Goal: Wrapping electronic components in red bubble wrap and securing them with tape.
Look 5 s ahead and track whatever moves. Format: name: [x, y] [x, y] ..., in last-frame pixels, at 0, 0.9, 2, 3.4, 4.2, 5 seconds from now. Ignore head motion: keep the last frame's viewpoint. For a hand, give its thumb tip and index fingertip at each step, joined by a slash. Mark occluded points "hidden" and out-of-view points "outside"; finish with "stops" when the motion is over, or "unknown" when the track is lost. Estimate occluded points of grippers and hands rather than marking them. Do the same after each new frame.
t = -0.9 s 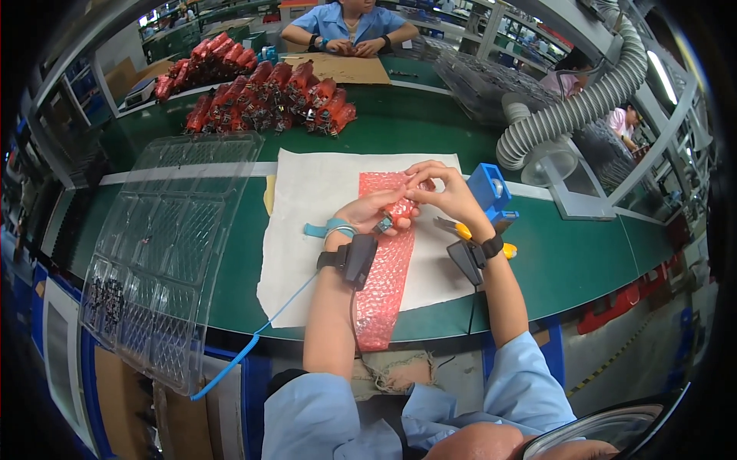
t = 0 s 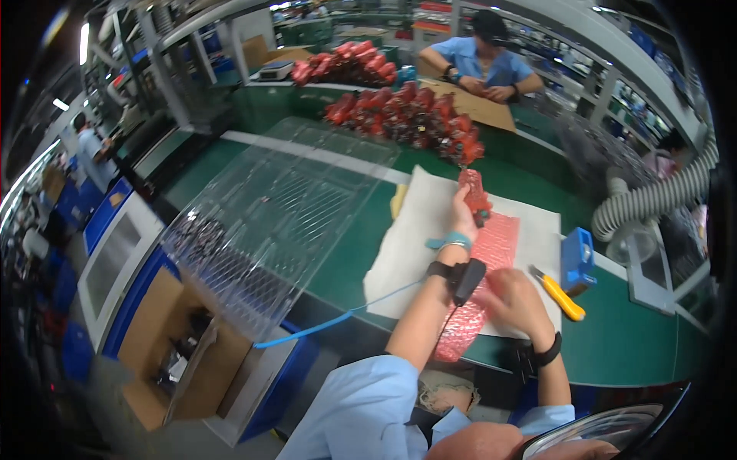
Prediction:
component wrapped in red bubble wrap: [473, 193] [389, 84] hidden hidden hidden hidden
bunch of narrow black circuit boards: [207, 242] [207, 242] [211, 232] [426, 238] stops
narrow black circuit board: [192, 235] [192, 235] hidden [182, 222] [200, 210] [440, 218]
left hand: [470, 182]/[485, 187] [396, 85]/[378, 82] [221, 236]/[210, 230] [178, 208]/[173, 208] [207, 215]/[190, 204] [437, 216]/[413, 199]
right hand: [491, 291]/[498, 272] [472, 311]/[475, 278] [483, 299]/[483, 272] stops

